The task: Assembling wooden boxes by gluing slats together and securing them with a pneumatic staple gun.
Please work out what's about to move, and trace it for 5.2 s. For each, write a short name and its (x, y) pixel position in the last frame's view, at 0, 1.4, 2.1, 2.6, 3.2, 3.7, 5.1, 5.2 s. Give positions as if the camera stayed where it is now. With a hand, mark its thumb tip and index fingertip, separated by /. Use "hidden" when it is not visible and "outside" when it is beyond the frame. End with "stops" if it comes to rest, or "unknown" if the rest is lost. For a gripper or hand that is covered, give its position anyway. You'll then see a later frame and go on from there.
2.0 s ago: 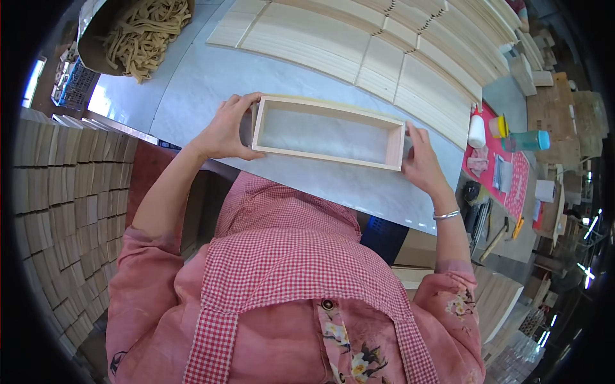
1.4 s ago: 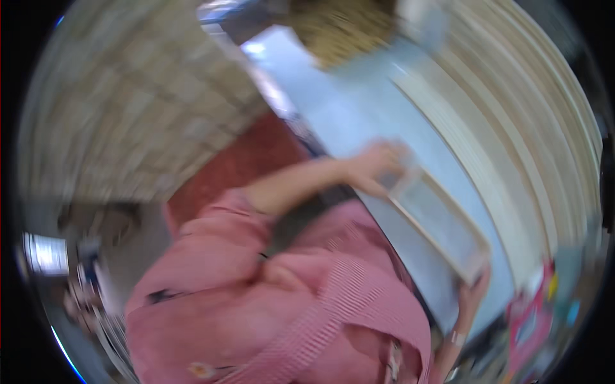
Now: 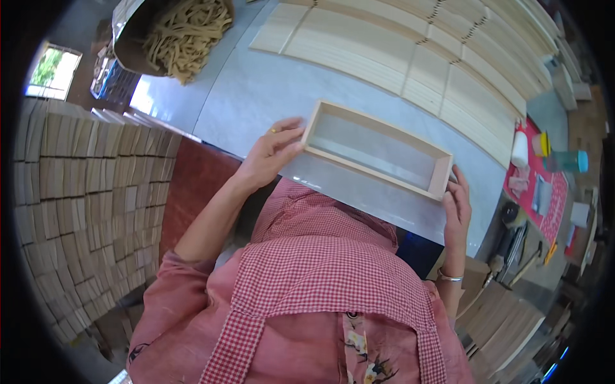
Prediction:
rectangular wooden box frame: (377, 151) (376, 135) stops
white glue bottle with red nozzle: (520, 147) (521, 142) (418, 172) (353, 162) (363, 123) (400, 131) (476, 225) (470, 226)
left hand: (300, 144)/(304, 125) (255, 135)/(256, 125) (278, 135)/(279, 126) (268, 136)/(269, 128) (270, 140)/(270, 130) (267, 137)/(268, 129) stops
right hand: (449, 193)/(449, 174) (515, 143)/(523, 151) (430, 177)/(450, 160) (363, 169)/(392, 139) (367, 128)/(398, 106) (401, 131)/(431, 118) (478, 220)/(497, 217) (473, 223)/(490, 219)

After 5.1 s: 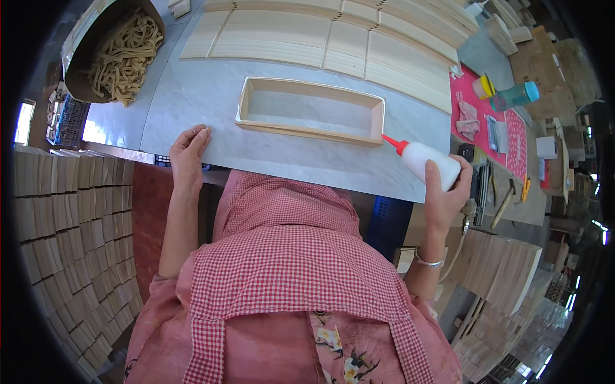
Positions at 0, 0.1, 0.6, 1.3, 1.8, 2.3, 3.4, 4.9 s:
rectangular wooden box frame: (310, 111) (310, 111) (310, 111) (310, 111) (310, 111) (310, 111) (317, 118) (274, 98)
white glue bottle with red nozzle: (427, 163) (422, 165) (301, 126) (389, 152) (429, 170) (465, 105) (461, 93) (461, 93)
left hand: (203, 133)/(203, 127) (206, 135)/(205, 128) (210, 136)/(210, 127) (207, 135)/(207, 127) (203, 135)/(205, 127) (212, 128)/(218, 125) (239, 123)/(242, 125) (183, 114)/(181, 107)
right hand: (431, 164)/(451, 157) (426, 167)/(445, 161) (303, 129)/(327, 108) (393, 154)/(414, 142) (436, 170)/(452, 164) (464, 108)/(474, 118) (389, 144)/(384, 144) (418, 253)/(419, 273)

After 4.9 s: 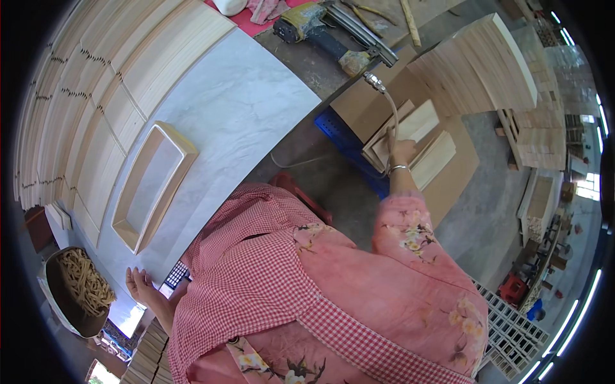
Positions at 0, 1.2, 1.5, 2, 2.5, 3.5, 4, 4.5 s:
rectangular wooden box frame: (154, 186) (175, 189) (173, 197) (168, 208) (168, 203) (168, 203) (160, 202) (158, 205)
thin rectangular wooden panel: (408, 130) (145, 190) (147, 193) (147, 196) (145, 191) stops
left hand: (133, 270)/(129, 267) (147, 247)/(141, 243) (146, 248)/(142, 245) (145, 250)/(142, 247) (145, 252)/(140, 249) (141, 262)/(137, 263) (187, 172)/(159, 167) (189, 173)/(161, 170)
right hand: (388, 130)/(411, 142) (172, 173)/(133, 174) (176, 173)/(138, 172) (179, 174)/(141, 171) (204, 136)/(197, 132) (215, 133)/(210, 129) (182, 130)/(177, 122) (169, 133)/(167, 126)

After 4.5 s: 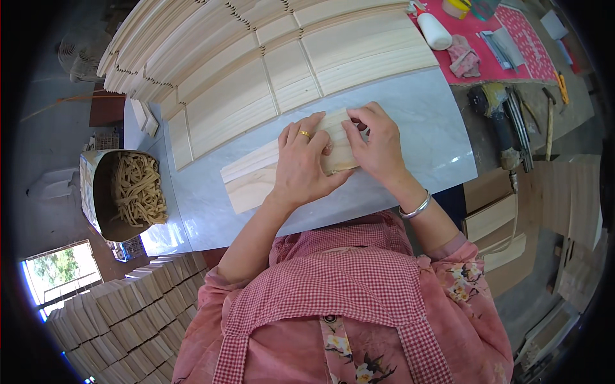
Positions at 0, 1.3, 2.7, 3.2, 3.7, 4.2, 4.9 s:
yellow and black pneumatic staple gun: (497, 116) (497, 116) (504, 110) (441, 156) (437, 142) (427, 131) (403, 87)
left hand: (346, 171)/(324, 154) (344, 169)/(323, 154) (353, 156)/(335, 139) (357, 155)/(340, 130) (356, 157)/(341, 133) (355, 156)/(341, 135) (358, 161)/(337, 134)
right hand: (347, 125)/(349, 117) (373, 162)/(375, 160) (494, 139)/(500, 139) (419, 197)/(428, 185) (410, 180)/(421, 182) (402, 169)/(414, 176) (387, 125)/(406, 129)

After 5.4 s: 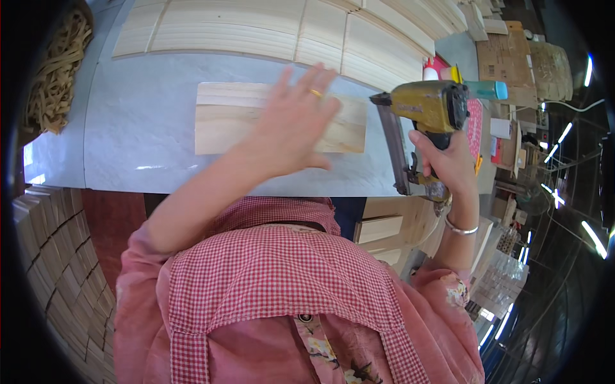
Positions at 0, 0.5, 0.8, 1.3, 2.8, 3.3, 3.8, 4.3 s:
rectangular wooden box frame: hidden (311, 152) (334, 153) (334, 156) (313, 133) (307, 130) (318, 127) (322, 127)
thin rectangular wooden panel: (280, 118) (312, 120) (337, 121) (337, 124) (321, 114) (315, 110) (322, 127) (330, 125)
yellow and black pneumatic staple gun: (426, 110) (424, 176) (418, 179) (415, 171) (350, 160) (350, 143) (351, 100) (376, 96)
left hand: (316, 148)/(324, 102) (249, 145)/(259, 91) (281, 145)/(290, 91) (284, 146)/(293, 93) (283, 156)/(293, 90) (274, 149)/(255, 80) (284, 133)/(252, 81) (284, 134)/(264, 98)
right hand: (413, 136)/(418, 144) (411, 195)/(413, 199) (404, 198)/(405, 202) (401, 192)/(403, 197) (336, 196)/(346, 182) (340, 182)/(351, 171) (346, 139)/(361, 123) (371, 130)/(383, 120)

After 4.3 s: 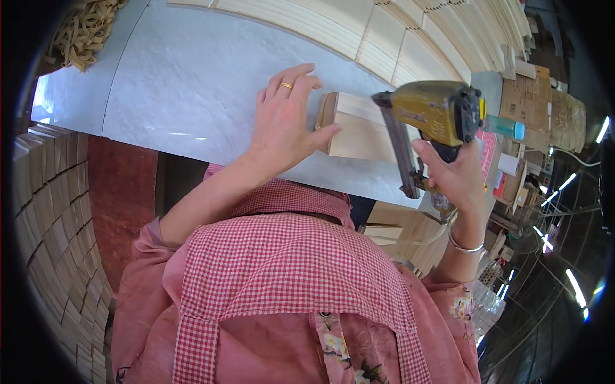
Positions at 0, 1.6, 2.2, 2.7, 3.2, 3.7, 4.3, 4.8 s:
rectangular wooden box frame: (370, 130) (374, 136) (259, 77) (232, 93) (220, 133) (176, 111) hidden hidden
thin rectangular wooden panel: (375, 130) (380, 133) (257, 91) (238, 95) (223, 139) (183, 127) hidden hidden
yellow and black pneumatic staple gun: (430, 115) (483, 159) (442, 174) stops
left hand: (331, 128)/(321, 89) (362, 152)/(376, 132) (242, 120)/(242, 87) (215, 152)/(208, 136) (195, 173)/(188, 153) (192, 224)/(190, 214) unknown
right hand: (417, 143)/(426, 136) (466, 173)/(468, 172) (434, 187)/(449, 180) (441, 163)/(453, 160) (432, 157)/(442, 152) (403, 152)/(415, 143) (377, 120)/(390, 108) (376, 112)/(389, 98)

